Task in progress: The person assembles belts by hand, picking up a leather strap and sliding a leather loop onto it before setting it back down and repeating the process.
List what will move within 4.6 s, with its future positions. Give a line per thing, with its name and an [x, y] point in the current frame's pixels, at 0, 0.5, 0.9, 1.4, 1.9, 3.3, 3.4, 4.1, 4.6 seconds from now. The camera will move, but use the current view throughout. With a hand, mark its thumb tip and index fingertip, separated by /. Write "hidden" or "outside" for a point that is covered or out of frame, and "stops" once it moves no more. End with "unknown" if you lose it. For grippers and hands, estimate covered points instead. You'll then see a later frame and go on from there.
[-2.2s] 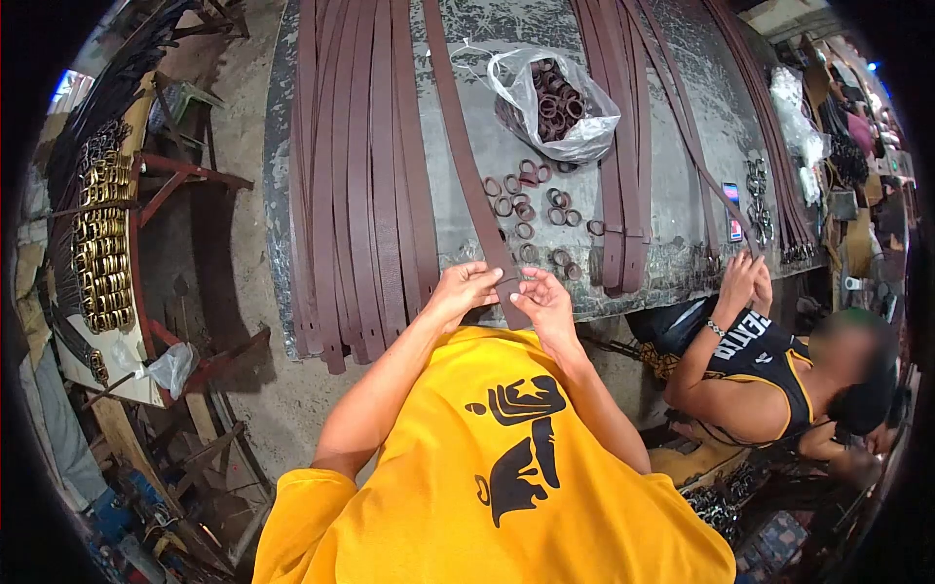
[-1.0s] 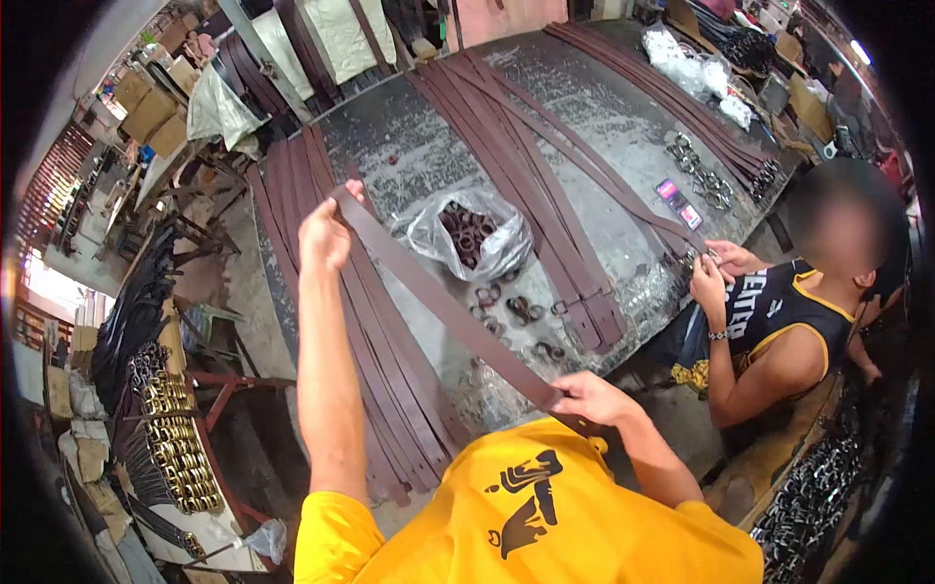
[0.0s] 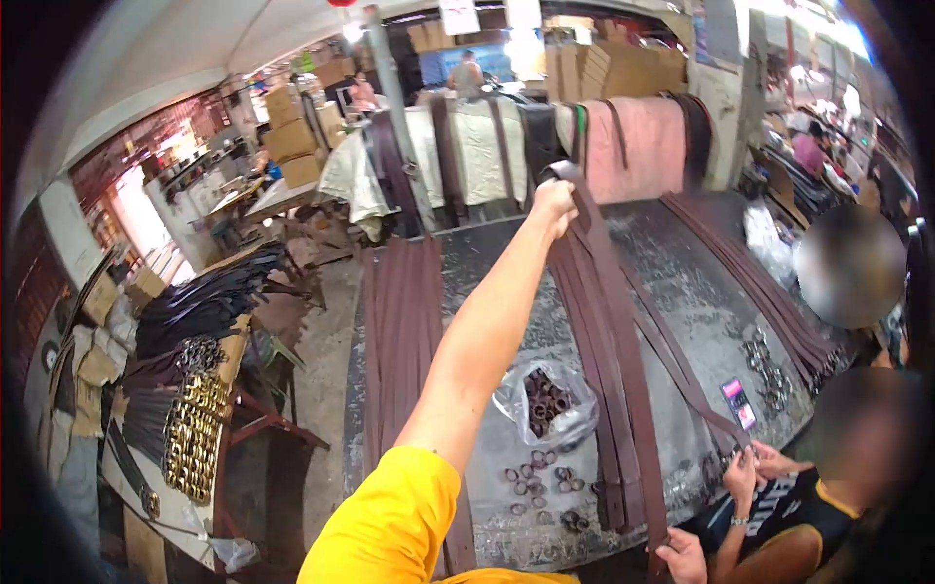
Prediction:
brown leather strap: [603, 266] [620, 384] [606, 393] [599, 400] stops
brown leather strap: [441, 425] [441, 425] [441, 425] [438, 430] [444, 423] [464, 448] stops
small brown leather loop: [635, 532] [644, 481] [631, 461] [631, 460] [631, 460] [631, 460] [631, 460] hidden hidden
small brown leather loop: hidden hidden hidden [568, 515] [590, 511] [501, 524] [501, 524] [511, 531] [506, 533]
left hand: [567, 190]/[571, 187] [468, 395]/[472, 387] [438, 520]/[437, 513] [458, 550]/[447, 537] [464, 535]/[454, 528] [480, 530]/[479, 527] [481, 531]/[479, 528] [455, 530]/[452, 524] [392, 541]/[381, 539]
right hand: [657, 551]/[655, 536] [641, 549]/[642, 534] [637, 467]/[647, 455] [583, 522]/[587, 518] [593, 508]/[597, 503] [501, 530]/[500, 520] [500, 531]/[500, 521] [509, 535]/[511, 528] [506, 538]/[506, 528]

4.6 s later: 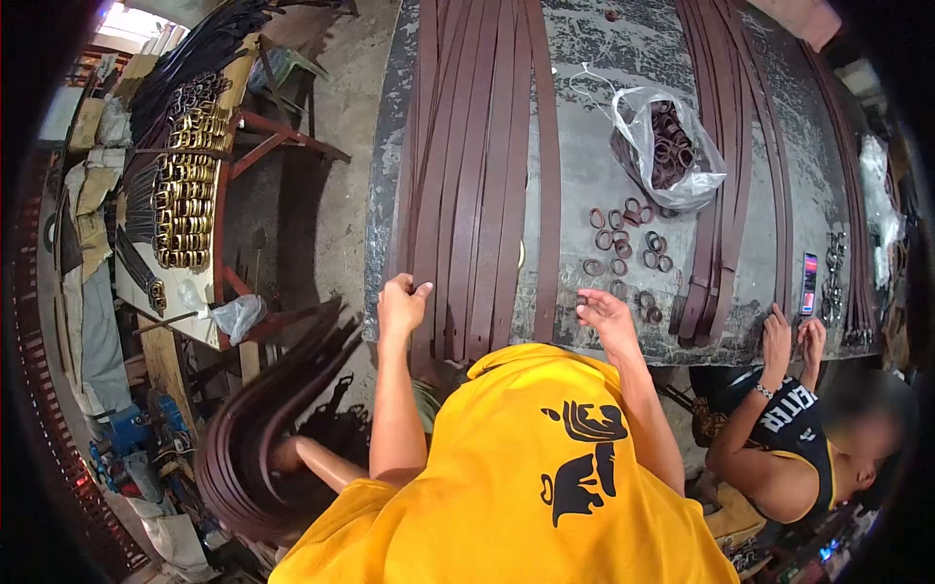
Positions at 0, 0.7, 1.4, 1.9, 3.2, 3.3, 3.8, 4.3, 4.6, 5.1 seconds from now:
brown leather strap: [425, 172] [488, 185] [428, 187] hidden hidden hidden hidden hidden hidden hidden
brown leather strap: hidden hidden hidden [428, 181] [493, 183] [480, 184] hidden hidden hidden hidden
small brown leather loop: [580, 301] [539, 305] [560, 309] [567, 312] [536, 300] [539, 299] [653, 292] hidden hidden hidden
left hand: [428, 288]/[414, 284] [510, 291]/[507, 258] [416, 316]/[406, 301] [443, 282]/[435, 273] [506, 292]/[503, 269] [493, 292]/[487, 270] [445, 298]/[435, 277] [483, 289]/[479, 272] [516, 297]/[513, 281] [502, 296]/[496, 283]
right hand: [579, 309]/[581, 294] [541, 320]/[538, 294] [561, 321]/[561, 300] [569, 321]/[569, 304] [535, 314]/[533, 290] [538, 312]/[538, 290] [651, 294]/[660, 279] [667, 277]/[673, 271] [664, 284]/[665, 279] [650, 273]/[657, 265]

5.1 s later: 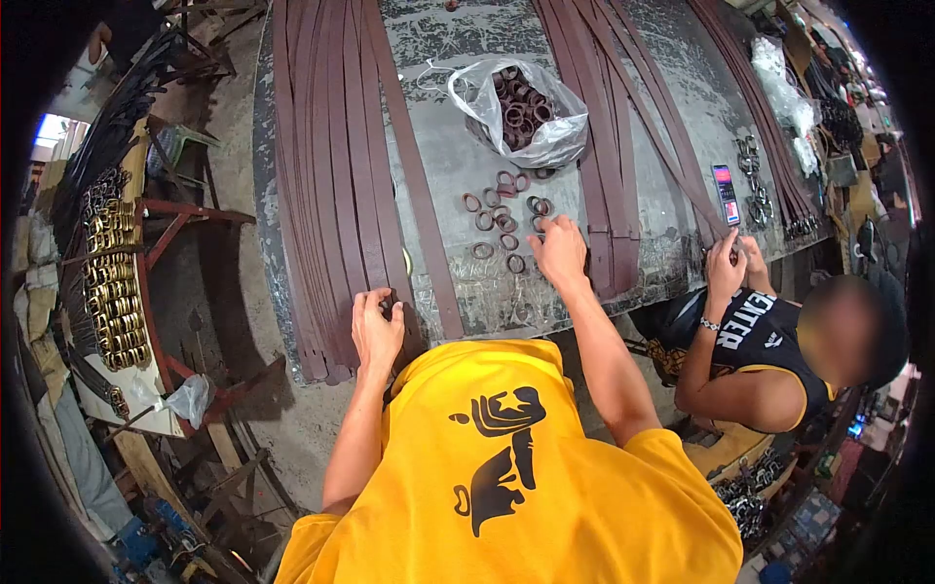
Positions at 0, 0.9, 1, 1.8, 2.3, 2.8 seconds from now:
small brown leather loop: hidden [509, 241] [503, 246] [474, 283] [475, 277] [481, 287]
left hand: [396, 306]/[386, 295] [404, 305]/[395, 293] [410, 306]/[401, 292] [395, 310]/[378, 293] [392, 311]/[365, 289] [373, 303]/[348, 288]
right hand: [538, 237]/[544, 227] [521, 245]/[526, 233] [499, 256]/[503, 244] [483, 284]/[469, 275] [479, 278]/[467, 265] [485, 286]/[482, 280]

